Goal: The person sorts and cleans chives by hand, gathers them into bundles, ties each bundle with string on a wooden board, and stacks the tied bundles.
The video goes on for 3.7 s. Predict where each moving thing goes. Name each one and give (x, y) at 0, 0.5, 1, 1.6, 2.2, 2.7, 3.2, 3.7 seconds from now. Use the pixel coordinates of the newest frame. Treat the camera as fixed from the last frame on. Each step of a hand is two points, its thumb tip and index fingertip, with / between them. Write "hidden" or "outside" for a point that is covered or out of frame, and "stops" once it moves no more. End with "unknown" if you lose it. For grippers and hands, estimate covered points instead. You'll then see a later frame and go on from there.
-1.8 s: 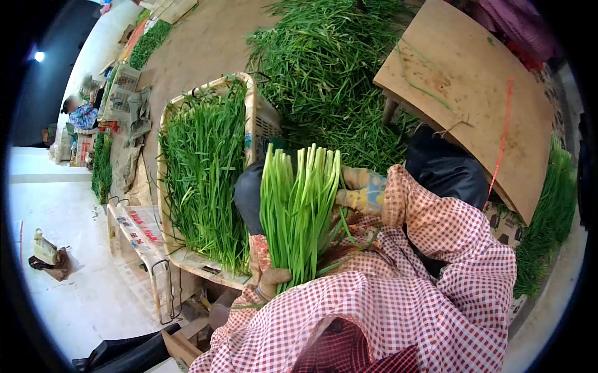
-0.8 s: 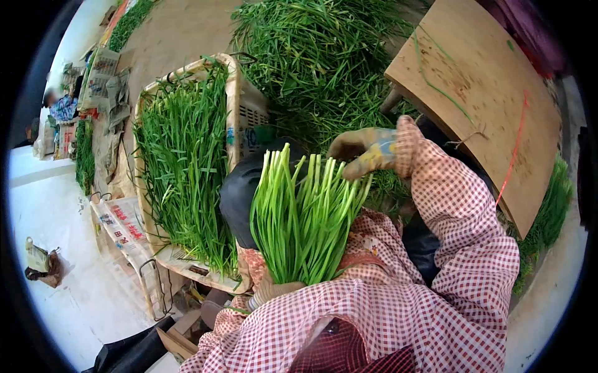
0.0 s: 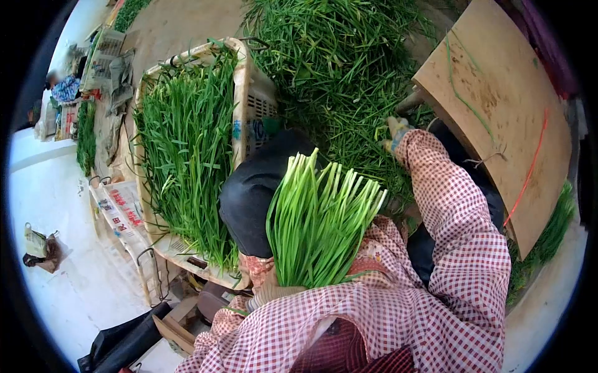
bunch of green chives: hidden hidden hidden (350, 270) (377, 242) (362, 237) (336, 277) (322, 282)
right hand: (372, 135)/(378, 124) (485, 129)/(506, 117) (417, 147)/(380, 143) (428, 168)/(380, 167) (382, 157)/(356, 156) (414, 250)/(393, 170) (381, 232)/(367, 187) (384, 247)/(365, 198)

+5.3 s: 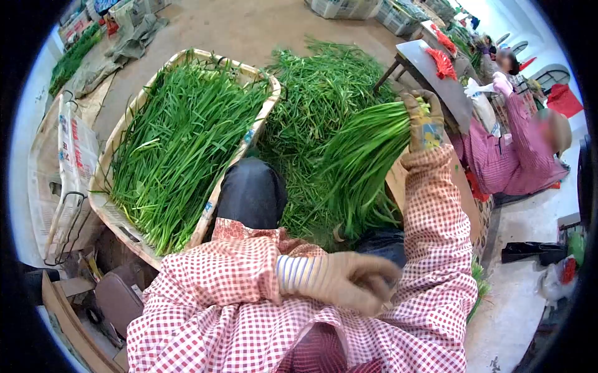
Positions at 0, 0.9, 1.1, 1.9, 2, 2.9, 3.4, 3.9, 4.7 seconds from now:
bunch of green chives: (360, 154) (311, 149) (305, 140) (284, 143) (282, 142) (294, 132) (268, 124) (305, 116) (330, 153)
left hand: (374, 306)/(393, 283) (301, 180)/(333, 152) (296, 153)/(323, 119) (279, 142)/(300, 117) (279, 143)/(299, 115) (305, 130)/(313, 125) (270, 120)/(287, 101) (323, 158)/(336, 133) (360, 239)/(361, 228)
right hand: (399, 96)/(406, 94) (299, 239)/(293, 240) (309, 286)/(300, 270) (322, 276)/(322, 262) (334, 268)/(331, 250) (357, 231)/(358, 223) (329, 265)/(331, 257) (305, 214)/(334, 161) (373, 221)/(385, 181)

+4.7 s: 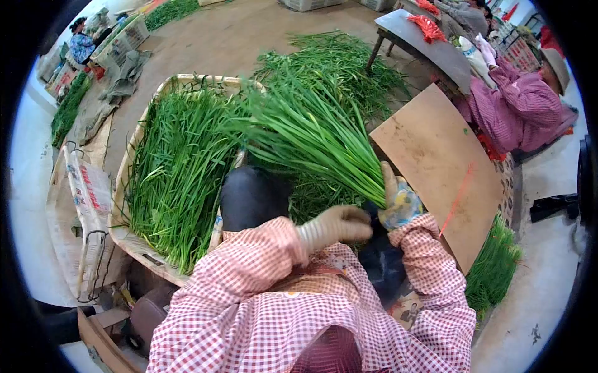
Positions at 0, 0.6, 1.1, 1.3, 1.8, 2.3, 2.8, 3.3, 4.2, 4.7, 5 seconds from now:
bunch of green chives: (322, 145) (376, 207) (365, 205) (359, 207) (372, 208) (456, 113) (442, 166) (450, 164) hidden hidden hidden
left hand: (366, 228)/(369, 215) (379, 259)/(383, 248) (369, 232)/(369, 226) (341, 226)/(339, 222) (336, 263)/(339, 250) (360, 259)/(362, 243) (383, 250)/(388, 238) (386, 256)/(393, 243) (252, 304)/(253, 288) (217, 302)/(214, 288) (208, 296)/(205, 283)
right hand: (381, 206)/(385, 161) (422, 263)/(427, 229) (417, 259)/(419, 227) (414, 257)/(415, 227) (429, 235)/(425, 205) (486, 169)/(484, 153) (464, 230)/(474, 208) (451, 221)/(470, 191) (195, 210)/(173, 196) (199, 255)/(176, 242) (154, 225)/(142, 219)

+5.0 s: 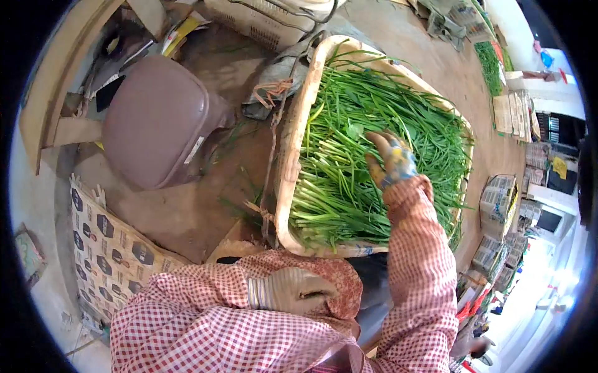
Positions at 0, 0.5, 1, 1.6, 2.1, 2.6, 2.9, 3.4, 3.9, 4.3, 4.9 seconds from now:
bunch of green chives: (360, 205) (360, 205) (353, 199) (351, 203) (353, 206) (347, 204) (349, 205) (344, 206) (341, 203) (368, 196) (383, 216)
left hand: (322, 303)/(333, 293) (323, 285)/(331, 276) (325, 286)/(332, 275) (323, 285)/(330, 273) (323, 282)/(331, 272) (324, 281)/(330, 267) (325, 282)/(332, 269) (324, 286)/(329, 269) (327, 292)/(334, 279) (342, 282)/(347, 254) (389, 251)/(395, 206)
right hand: (366, 162)/(372, 135) (346, 193)/(346, 152) (345, 200)/(334, 174) (344, 204)/(328, 177) (347, 210)/(335, 181) (328, 200)/(329, 175) (322, 214)/(323, 174) (311, 228)/(313, 185) (320, 216)/(321, 186) (378, 218)/(391, 193) (397, 239)/(412, 210)

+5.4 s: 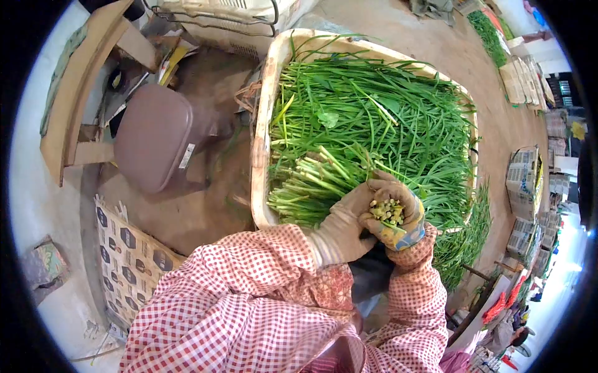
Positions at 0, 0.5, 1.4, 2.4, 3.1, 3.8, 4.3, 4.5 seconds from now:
bunch of green chives: (376, 203) (411, 203) (508, 250) (438, 365) (431, 338) (457, 368) (462, 365) outside
left hand: (378, 227)/(386, 200) (369, 178)/(368, 166) (365, 187)/(363, 170) (453, 330)/(445, 346) (443, 330)/(441, 330) outside/(446, 364) (426, 355)/(456, 347) (445, 326)/(470, 323)
right hand: (361, 225)/(375, 199) (385, 221)/(403, 205) unknown

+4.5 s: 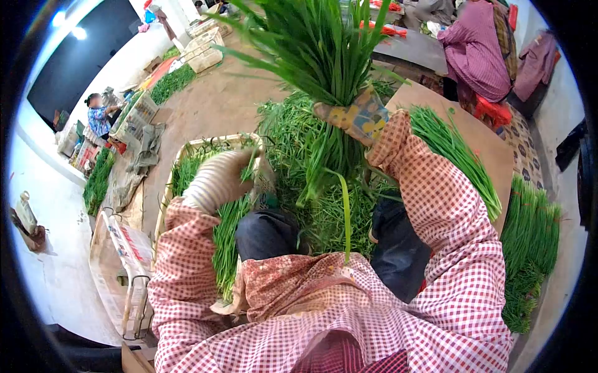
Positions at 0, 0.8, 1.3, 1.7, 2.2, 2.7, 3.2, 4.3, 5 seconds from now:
bunch of green chives: (335, 98) (282, 192) (306, 252) (300, 252) (290, 254) (294, 249) (295, 249) (306, 250) (311, 252)
small handful of chive leaves: hidden hidden (334, 180) (374, 161) (308, 203) (311, 205) (330, 184) (336, 139) (310, 180)
left hand: (257, 183)/(260, 144) (285, 203)/(301, 193) (295, 302)/(298, 274) (297, 301)/(298, 283) (299, 303)/(283, 277) (300, 300)/(292, 269) (293, 292)/(293, 269) (307, 292)/(295, 267) (301, 292)/(301, 272)
right hand: (344, 92)/(316, 76) (309, 262)/(293, 238) (345, 179)/(318, 182) (383, 121)/(379, 125) (322, 224)/(325, 214) (322, 218)/(317, 208) (331, 190)/(330, 191) (336, 171)/(334, 162) (314, 194)/(315, 196)

